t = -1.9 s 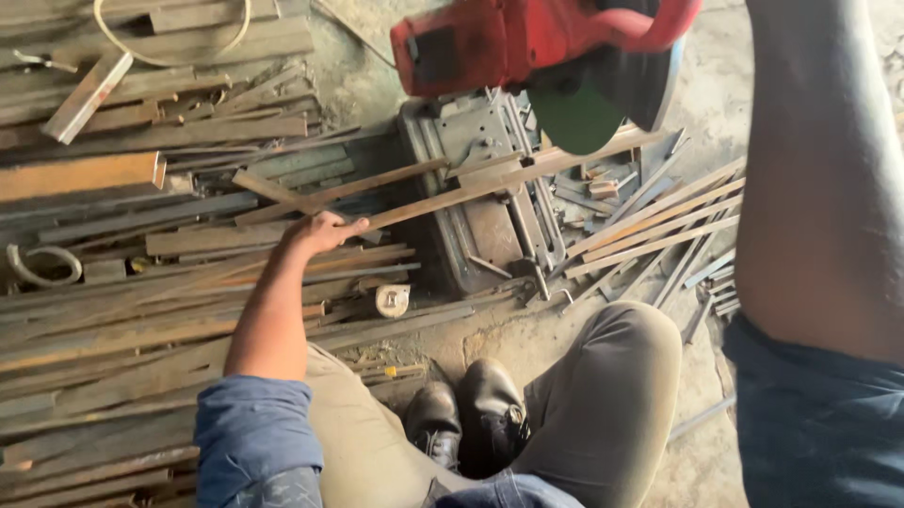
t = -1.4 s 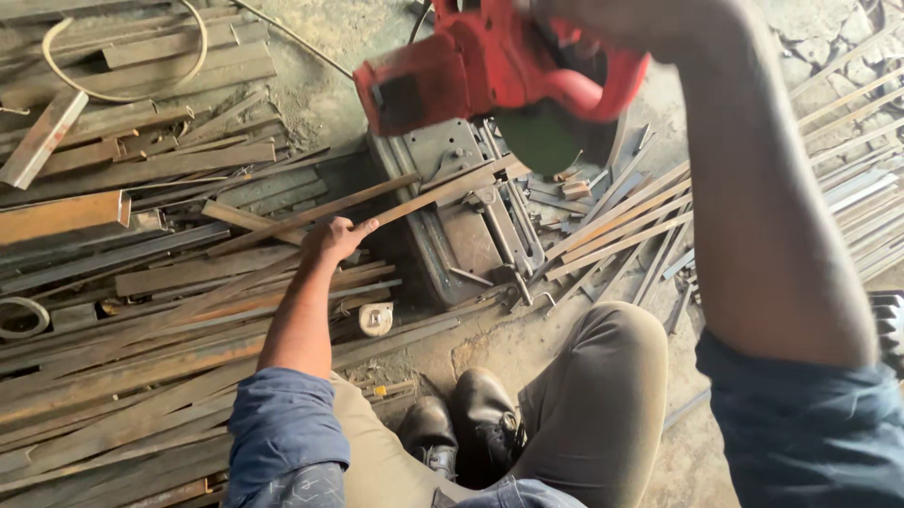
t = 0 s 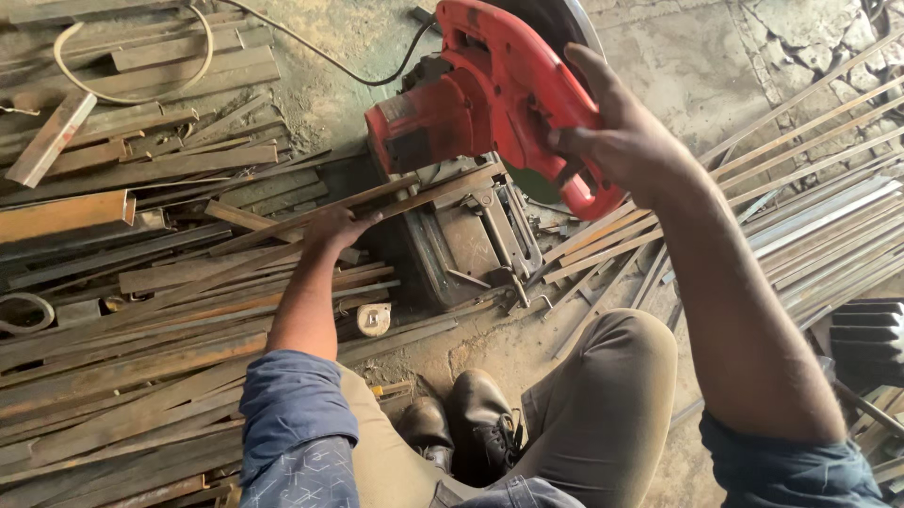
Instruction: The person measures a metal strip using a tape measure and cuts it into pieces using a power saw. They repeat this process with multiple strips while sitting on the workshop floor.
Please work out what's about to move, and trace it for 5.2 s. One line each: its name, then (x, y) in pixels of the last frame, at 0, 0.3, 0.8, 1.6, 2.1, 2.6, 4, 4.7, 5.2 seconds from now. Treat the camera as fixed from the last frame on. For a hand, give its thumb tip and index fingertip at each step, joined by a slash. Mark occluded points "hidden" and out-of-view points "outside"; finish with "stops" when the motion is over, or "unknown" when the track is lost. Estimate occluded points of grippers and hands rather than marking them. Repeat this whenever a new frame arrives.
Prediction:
red chop saw: (492, 110) (488, 124) (491, 108) (497, 117) (501, 116) (508, 122) (527, 75) (587, 64) (694, 30)
long rusty metal strip: (304, 241) (303, 243) (302, 241) (307, 235) (310, 236) (312, 228) (239, 255) (242, 305) (242, 305)
left hand: (381, 220)/(353, 235) (378, 219)/(352, 233) (390, 210)/(365, 217) (389, 211)/(361, 231) (390, 211)/(358, 224) (389, 209)/(366, 224) (298, 265)/(283, 252) (717, 138)/(663, 11) (712, 59)/(685, 48)
right hand: (553, 142)/(567, 48) (557, 185)/(561, 97) (561, 145)/(572, 48) (562, 185)/(579, 95) (568, 194)/(585, 106) (569, 213)/(589, 130) (570, 68)/(577, 19) outside (635, 95)/(639, 77)

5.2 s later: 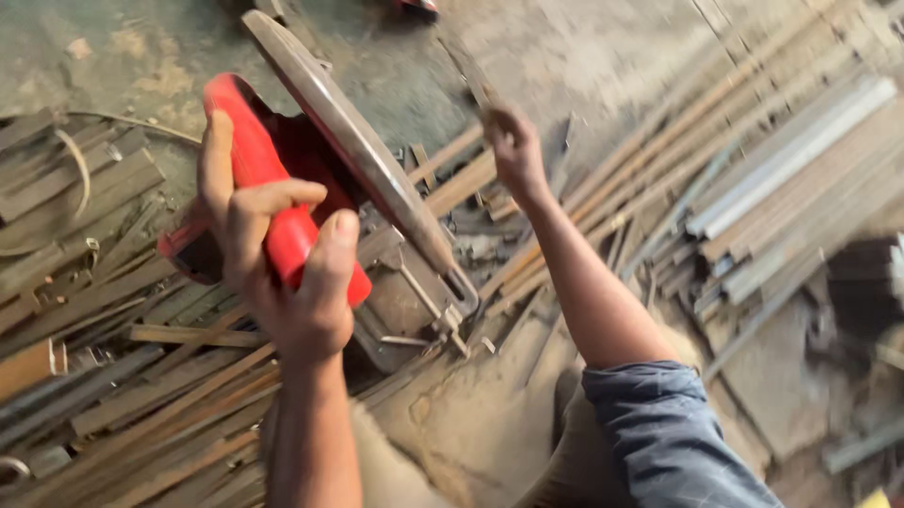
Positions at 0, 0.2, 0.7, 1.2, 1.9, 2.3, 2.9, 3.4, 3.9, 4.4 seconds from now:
red chop saw: (304, 183) (339, 127) (332, 157) (381, 179) (377, 201) (374, 199) (352, 177) (357, 188) (345, 189) (326, 186)
short cut metal piece: (459, 183) (459, 183) (450, 175) (496, 157) (494, 197) (495, 283) (491, 196) (508, 128) (507, 279) (465, 221)
left hand: (341, 210)/(316, 198) (343, 173)/(307, 139) (311, 159)/(265, 134) (333, 151)/(325, 159) (311, 175)/(316, 179) (295, 166)/(322, 176) (348, 118)/(294, 91) (341, 135)/(246, 100) (292, 132)/(291, 146) (234, 149)/(260, 173)
right hand: (487, 122)/(483, 103) (471, 180)/(450, 157) (430, 188)/(416, 183) (446, 187)/(431, 175) (451, 213)/(438, 205) (452, 258)/(442, 263) (484, 201)/(470, 187) (489, 108)/(483, 115) (465, 245)/(467, 265) (464, 231)/(441, 208)

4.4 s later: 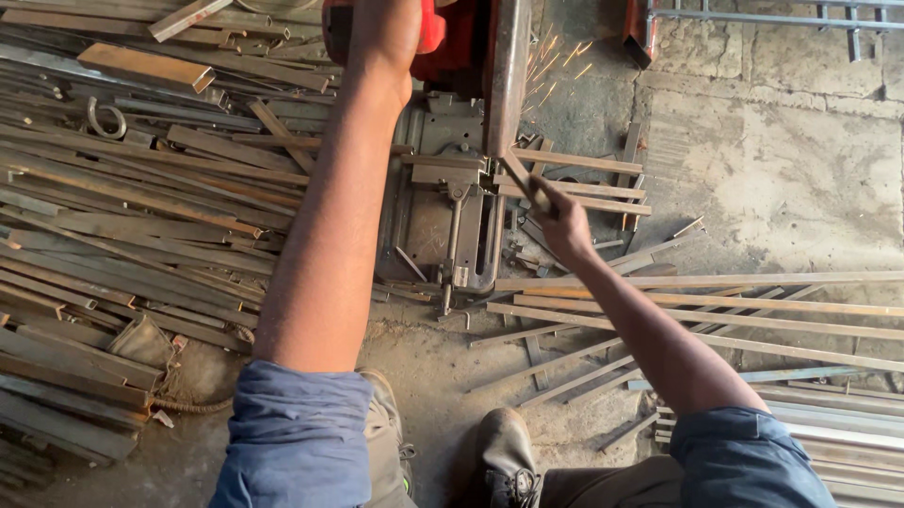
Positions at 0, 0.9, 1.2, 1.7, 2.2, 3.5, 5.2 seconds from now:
red chop saw: (449, 45) (446, 46) (449, 38) (453, 25) (450, 31) (444, 46) (434, 49)
short cut metal piece: (540, 200) (568, 216) (568, 242) stops
short cut metal piece: (576, 188) (576, 188) (576, 188) (573, 176) (602, 144) (526, 254) (683, 152)
left hand: outside outside/(404, 4) outside outside outside outside outside
right hand: (534, 211)/(535, 177) (534, 225)/(520, 212) (553, 192)/(541, 168) (554, 182)/(543, 166) (561, 146)/(538, 132) (523, 201)/(493, 216) (733, 126)/(701, 121)

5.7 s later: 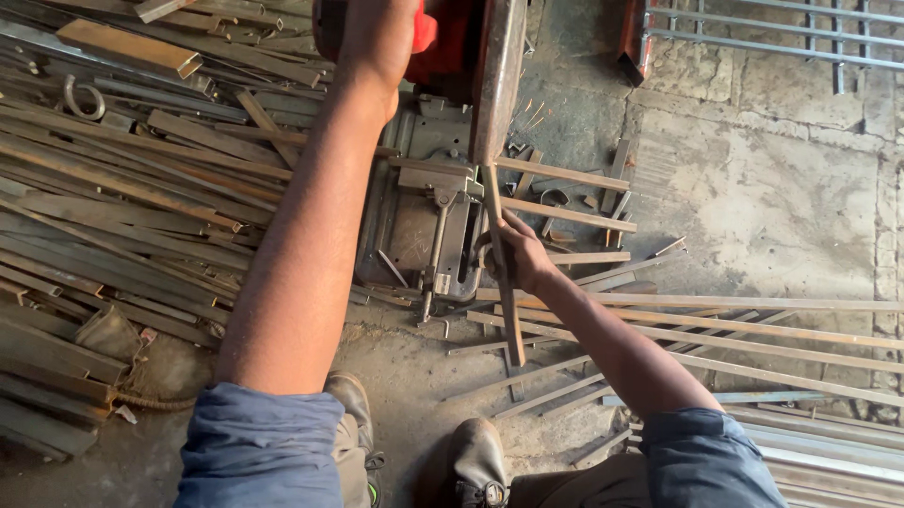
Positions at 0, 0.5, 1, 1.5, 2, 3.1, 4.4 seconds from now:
red chop saw: (441, 52) (444, 51) (444, 52) (456, 28) (470, 29) (490, 38) (490, 30)
short cut metal piece: (503, 264) (573, 211) (574, 215) (587, 258) stops
short cut metal piece: (565, 214) (565, 214) (565, 214) (574, 226) (591, 172) (621, 174) (667, 123)
right hand: (500, 219)/(487, 216) (539, 191)/(525, 171) (543, 216)/(535, 210) (561, 233)/(553, 213) (563, 171)/(553, 151) (567, 171)/(554, 152) (670, 112)/(662, 126)

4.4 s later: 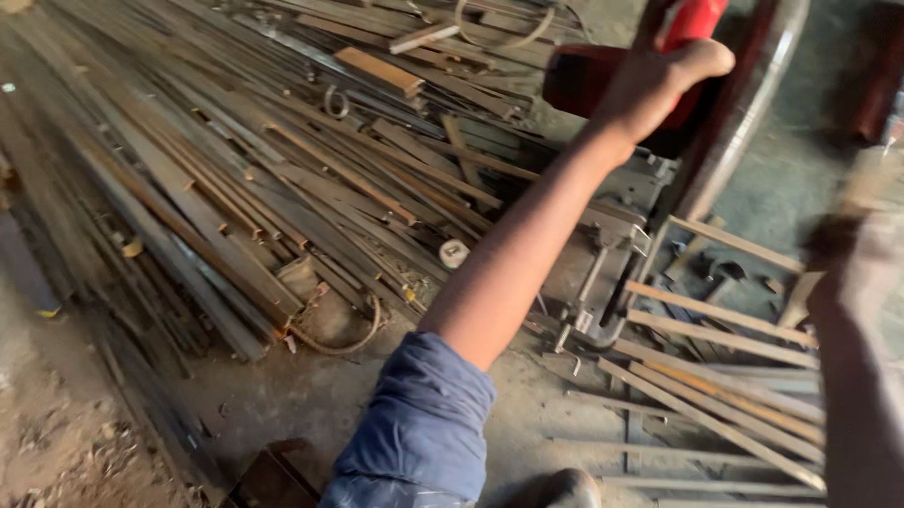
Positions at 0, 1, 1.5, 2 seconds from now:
red chop saw: (685, 87) (671, 83) stops
short cut metal piece: (836, 233) (655, 297) (675, 270) (751, 262)
left hand: (721, 56)/(713, 30) (699, 39)/(689, 42) (692, 43)/(667, 48) (696, 46)/(678, 53)
right hand: (844, 223)/(829, 235) (666, 268)/(644, 269) (664, 278)/(677, 250) (711, 255)/(713, 239)

